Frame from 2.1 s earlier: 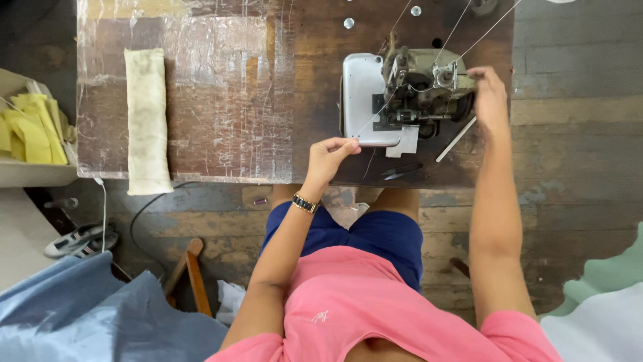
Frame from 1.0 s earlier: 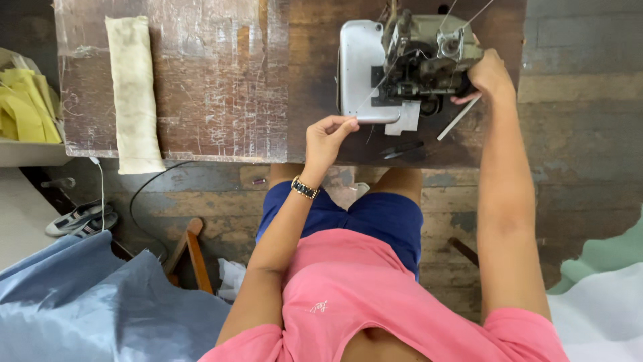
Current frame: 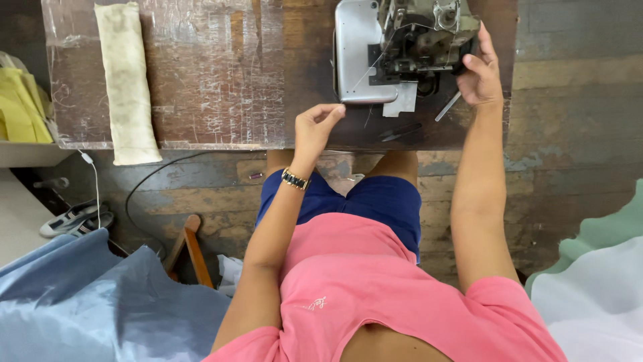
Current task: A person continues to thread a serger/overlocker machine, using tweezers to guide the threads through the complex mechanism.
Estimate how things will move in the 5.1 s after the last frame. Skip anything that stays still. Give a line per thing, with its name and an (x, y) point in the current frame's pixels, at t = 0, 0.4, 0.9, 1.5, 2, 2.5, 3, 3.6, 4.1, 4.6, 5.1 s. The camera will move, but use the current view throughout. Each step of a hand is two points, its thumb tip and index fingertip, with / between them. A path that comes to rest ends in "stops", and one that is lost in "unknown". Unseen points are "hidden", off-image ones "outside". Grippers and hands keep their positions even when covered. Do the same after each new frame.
metal tweezers: (450, 104) (450, 104) (457, 99) (472, 120) (433, 164) (380, 176) (382, 167) (388, 164) (388, 166) (379, 171) (392, 155)
white thread: (362, 78) (341, 73) (362, 81) (348, 77) (375, 85) (373, 93) (370, 95) (368, 93) (370, 93) (367, 94) (367, 86)
left hand: (344, 114)/(345, 114) (306, 102)/(303, 97) (338, 119)/(335, 119) (319, 108)/(316, 110) (368, 127)/(367, 122) (370, 139)/(368, 136) (370, 135)/(367, 136) (370, 141)/(365, 123) (367, 129)/(366, 124) (363, 130)/(367, 128) (337, 104)/(337, 95)
right hand: (461, 55)/(472, 12) (449, 102)/(449, 96) (471, 99)/(458, 80) (477, 114)/(474, 109) (413, 146)/(428, 135) (379, 157)/(387, 154) (383, 149)/(389, 151) (393, 143)/(401, 144) (391, 145)/(402, 146) (385, 151)/(396, 151) (394, 124)/(400, 129)

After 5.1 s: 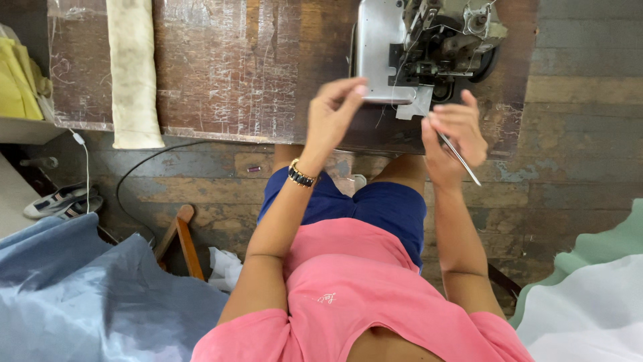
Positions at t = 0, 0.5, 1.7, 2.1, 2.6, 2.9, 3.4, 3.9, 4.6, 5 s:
metal tweezers: (452, 150) (419, 104) (415, 101) (413, 100) (427, 34) hidden hidden hidden (393, 19) (425, 56)
white thread: (396, 80) (402, 61) (402, 65) (400, 63) (401, 85) (401, 85) (401, 85) (401, 85) (395, 82) (392, 79)
left hand: (364, 97)/(365, 87) (323, 117)/(331, 108) (322, 116)/(332, 114) (322, 117)/(332, 113) (322, 118)/(330, 115) (324, 118)/(332, 115) (322, 119)/(331, 117) (323, 120)/(330, 118) (321, 118)/(327, 115) (383, 96)/(381, 86)
right hand: (424, 122)/(430, 127) (413, 89)/(414, 94) (410, 85)/(411, 90) (407, 84)/(410, 87) (408, 47)/(416, 47) (423, 43)/(412, 33) (415, 44)/(407, 38) (418, 43)/(404, 36) (397, 53)/(385, 51) (394, 83)/(406, 80)

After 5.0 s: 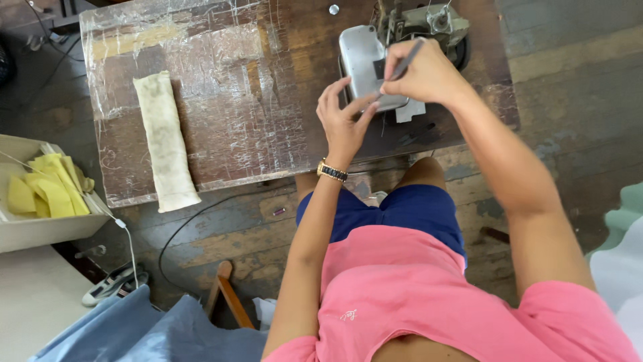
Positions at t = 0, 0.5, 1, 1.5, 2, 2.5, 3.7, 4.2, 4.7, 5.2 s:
metal tweezers: (402, 66) (440, 88) (430, 101) (426, 111) (418, 104) (426, 109) (449, 122) (435, 114) (412, 107) (405, 106)
white thread: (380, 93) (383, 90) (384, 98) (385, 93) (391, 90) (395, 92) (368, 80) (359, 75) (369, 80) (370, 75)
left hand: (376, 109)/(372, 101) (374, 113)/(368, 115) (383, 123)/(378, 125) (380, 125)/(377, 127) (398, 120)/(397, 120) (405, 114)/(404, 112) (349, 77)/(342, 81) (330, 68)/(317, 70) (353, 93)/(344, 97) (362, 83)/(357, 76)
right hand: (383, 95)/(391, 89) (412, 90)/(429, 87) (413, 93)/(420, 98) (408, 104)/(418, 111) (407, 97)/(411, 105) (405, 104)/(417, 107) (432, 111)/(439, 117) (418, 106)/(424, 108) (399, 96)/(404, 103) (395, 96)/(397, 101)

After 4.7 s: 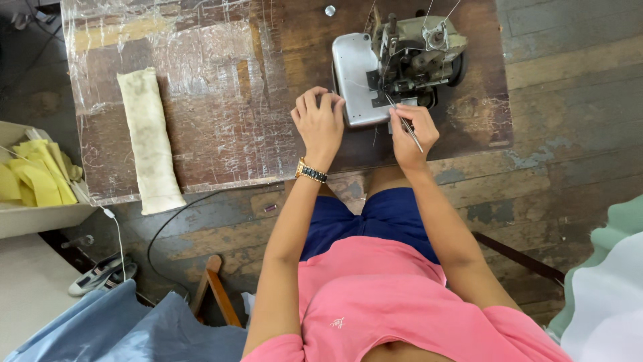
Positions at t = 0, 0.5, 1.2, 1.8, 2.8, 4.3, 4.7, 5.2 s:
metal tweezers: (405, 123) (397, 121) (394, 117) (395, 125) (459, 154) stops
white thread: (362, 92) (363, 87) (362, 78) (368, 77) (364, 93) (359, 91) (350, 81) (347, 97)
left hand: (345, 104)/(335, 108) (355, 94)/(349, 86) (350, 76)/(338, 70) (356, 70)/(348, 71) (351, 101)/(341, 103) (343, 90)/(335, 96) (324, 73)/(318, 81) (317, 106)/(313, 112)
right hand: (391, 111)/(396, 118) (388, 110)/(389, 116) (385, 108)/(388, 111) (386, 116)/(388, 120) (446, 139)/(453, 144) (441, 141)/(450, 143) stops

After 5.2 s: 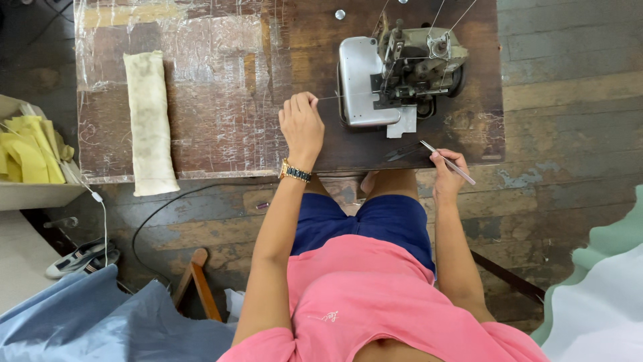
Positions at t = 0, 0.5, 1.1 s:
white thread: (348, 96) (336, 94) (313, 106)
left hand: (318, 102)/(313, 108) (294, 96)/(292, 101) (240, 123)/(238, 126)

